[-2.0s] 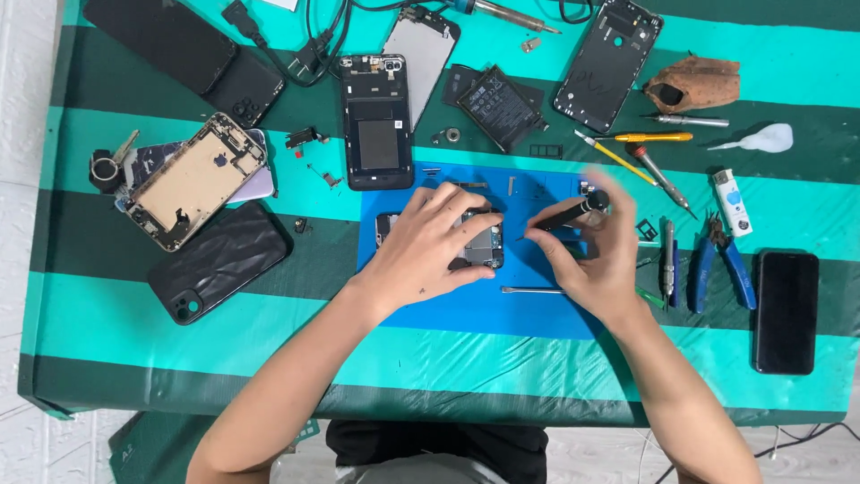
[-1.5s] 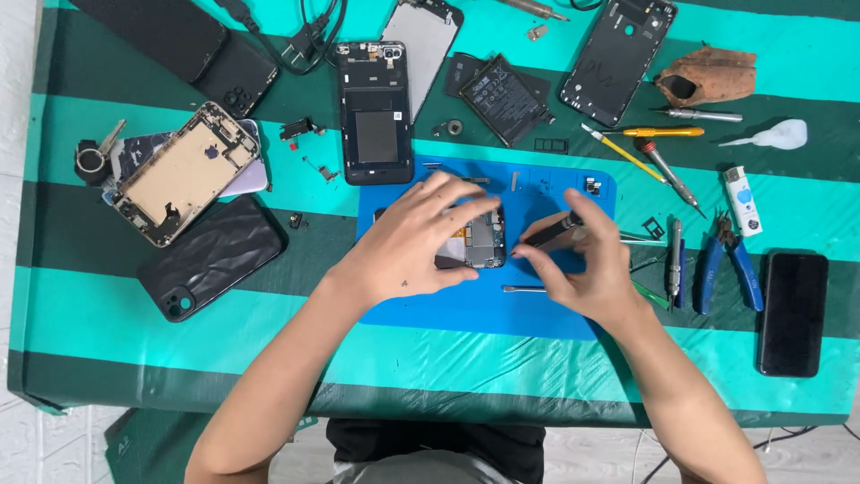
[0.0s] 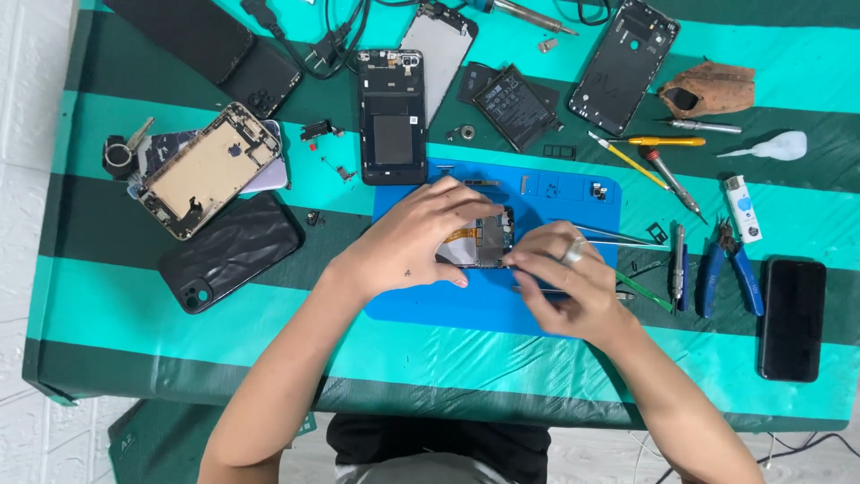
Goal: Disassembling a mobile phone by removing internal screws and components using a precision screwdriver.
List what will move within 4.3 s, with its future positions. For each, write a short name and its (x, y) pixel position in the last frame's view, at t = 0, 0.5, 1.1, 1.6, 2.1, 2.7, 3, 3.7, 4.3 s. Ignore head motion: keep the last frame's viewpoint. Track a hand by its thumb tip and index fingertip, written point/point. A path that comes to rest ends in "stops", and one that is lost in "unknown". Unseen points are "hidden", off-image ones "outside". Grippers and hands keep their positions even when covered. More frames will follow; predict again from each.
black precision screwdriver: (544, 255) (549, 252) (554, 251) (555, 258) (555, 251) (551, 255) (537, 251) (593, 221) (628, 200)
left hand: (467, 290)/(494, 215) (466, 289)/(493, 215) (464, 288)/(494, 213) (463, 288)/(493, 213) (464, 287)/(493, 215) (463, 289)/(493, 215) (465, 291)/(493, 219) (507, 266)/(495, 269) (512, 261)/(501, 269)
right hand: (511, 271)/(506, 261) (518, 268)/(512, 259) (523, 269)/(527, 257) (518, 272)/(523, 264) (520, 272)/(526, 254) (511, 274)/(517, 254) (520, 262)/(526, 228) (574, 226)/(624, 180) (613, 200)/(671, 157)

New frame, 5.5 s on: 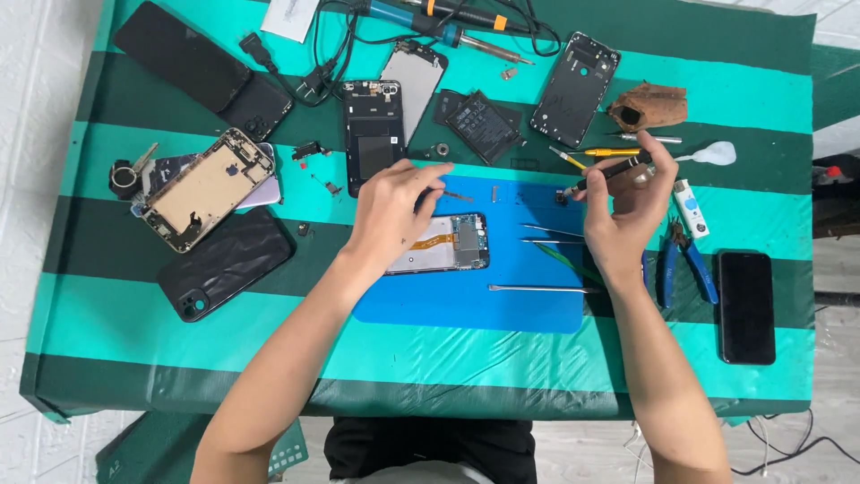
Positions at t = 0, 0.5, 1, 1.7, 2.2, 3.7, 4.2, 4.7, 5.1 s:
black precision screwdriver: (607, 172) (576, 203) (511, 251) (481, 254) (473, 260) (482, 250) (472, 250) (470, 255) (483, 250)
left hand: (435, 188)/(450, 174) (429, 195)/(454, 178) (458, 278)/(465, 249) (450, 272)/(456, 257) (450, 272)/(445, 263) (453, 273)/(452, 261) stops
right hand: (596, 169)/(644, 132) (554, 204)/(606, 161) (492, 258)/(513, 227) (466, 264)/(481, 235) (453, 265)/(445, 253) (459, 271)/(457, 250) (463, 265)/(452, 241) (473, 260)/(456, 244) (467, 262)/(461, 241)

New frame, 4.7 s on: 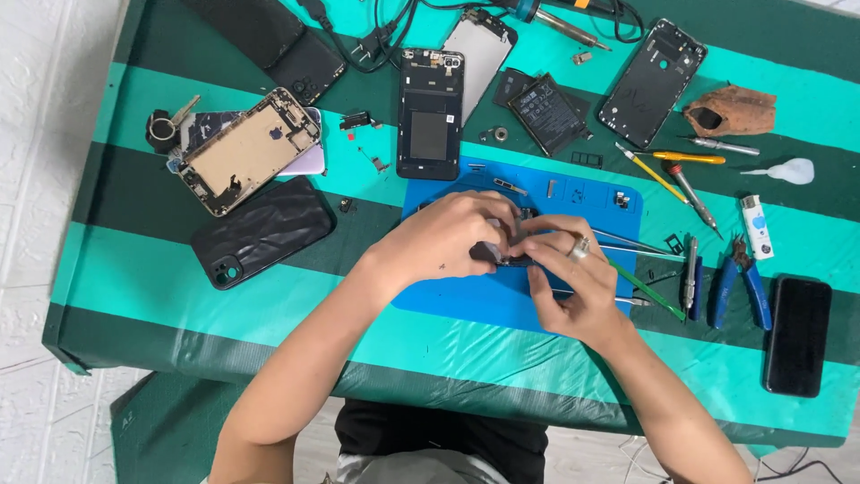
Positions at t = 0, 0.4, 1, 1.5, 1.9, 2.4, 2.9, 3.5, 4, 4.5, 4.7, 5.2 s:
black precision screwdriver: (529, 255) (542, 252) (553, 248) (538, 251) (532, 257) (533, 255) (532, 254) (550, 245) (543, 246) stops
right hand: (530, 260)/(518, 243) (521, 261)/(522, 240) (539, 257)/(565, 222) (532, 258)/(543, 229) (520, 263)/(533, 241) (524, 261)/(519, 237) (523, 264)/(511, 249) (538, 256)/(566, 215) (527, 255)/(545, 219) (529, 254)/(550, 216) stops

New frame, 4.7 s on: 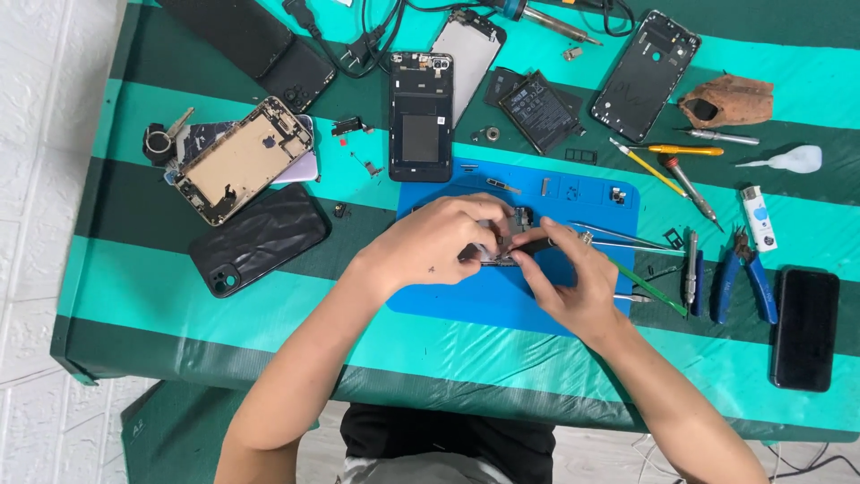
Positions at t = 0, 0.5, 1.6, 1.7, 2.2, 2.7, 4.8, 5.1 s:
black precision screwdriver: (537, 246) (536, 246) (563, 236) (580, 231) (620, 208) (614, 208) (818, 187) outside
left hand: (484, 261)/(491, 262) (484, 261)/(492, 261) (490, 255)/(490, 259) (491, 256)/(487, 254) (484, 244)/(485, 236) (489, 256)/(483, 259) unknown
right hand: (522, 254)/(543, 214) (519, 254)/(542, 212) (542, 244)/(587, 197) (560, 237)/(611, 192) (598, 213)/(660, 167) (590, 214)/(651, 165) (843, 170)/outside outside

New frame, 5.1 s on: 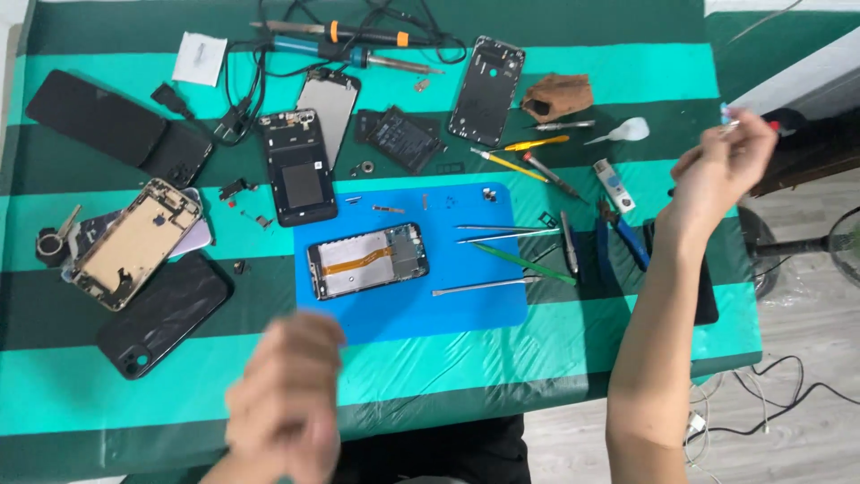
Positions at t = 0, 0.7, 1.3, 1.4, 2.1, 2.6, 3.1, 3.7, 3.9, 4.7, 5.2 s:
black precision screwdriver: (712, 145) (667, 149) (617, 154) (616, 157) hidden hidden (447, 207) (452, 241) (453, 250) (451, 247) (445, 250)
black phone midframe with gray panel: (298, 167) (298, 167) (290, 164) (292, 162) (280, 151) (275, 143) (284, 151) stops
small silver metal piece: (422, 85) (422, 85) (422, 85) (422, 85) (422, 85) (418, 86) (394, 204) (387, 238) (388, 236) (381, 233) (374, 236)
left hand: (316, 414)/(331, 410) (169, 188)/(179, 180) (333, 201)/(256, 169) (325, 203)/(255, 165) (291, 191)/(256, 163) (306, 198)/(291, 174) (370, 234)/(373, 203) (395, 247)/(400, 231) (396, 248)/(397, 232) (390, 244)/(390, 226) (388, 244)/(387, 225)
right hand: (714, 138)/(725, 121) (641, 144)/(649, 141) (592, 151)/(598, 142) (589, 152)/(595, 142) (449, 96)/(442, 87) (440, 86)/(438, 77) (426, 204)/(407, 190) (425, 243)/(414, 223) (425, 240)/(415, 234) stops

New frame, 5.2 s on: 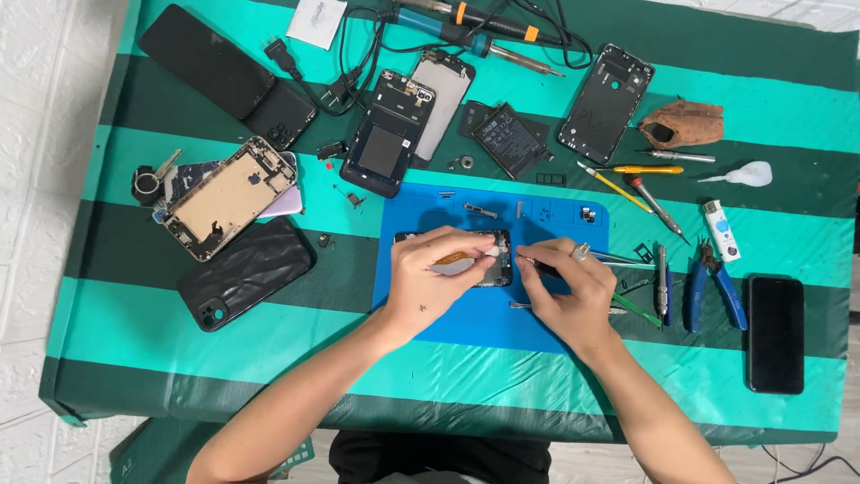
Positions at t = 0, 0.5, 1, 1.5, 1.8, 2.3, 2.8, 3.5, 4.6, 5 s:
black precision screwdriver: (548, 272) (540, 276) (541, 277) (532, 284) (529, 283) (531, 283) (528, 284) (527, 282) (583, 254) (600, 255)
small silver metal piece: (496, 250) (502, 253) (502, 253) (496, 259) (493, 260) (493, 262) (493, 259) (491, 262) (486, 242) (516, 161)
left hand: (491, 254)/(501, 237) (495, 262)/(505, 237) (493, 259)/(500, 240) (485, 259)/(499, 252) (484, 259)/(498, 251) (483, 258)/(496, 251) (484, 258)/(496, 250) (484, 258)/(497, 251) (477, 245)/(485, 227) (494, 161)/(511, 149)
right hand: (524, 251)/(514, 250) (510, 260)/(507, 251) (508, 258)/(502, 255) (503, 256)/(501, 266) (504, 258)/(500, 268) (501, 259)/(502, 271) (502, 258)/(499, 269) (503, 255)/(501, 267) (564, 227)/(556, 230) (574, 226)/(573, 229)

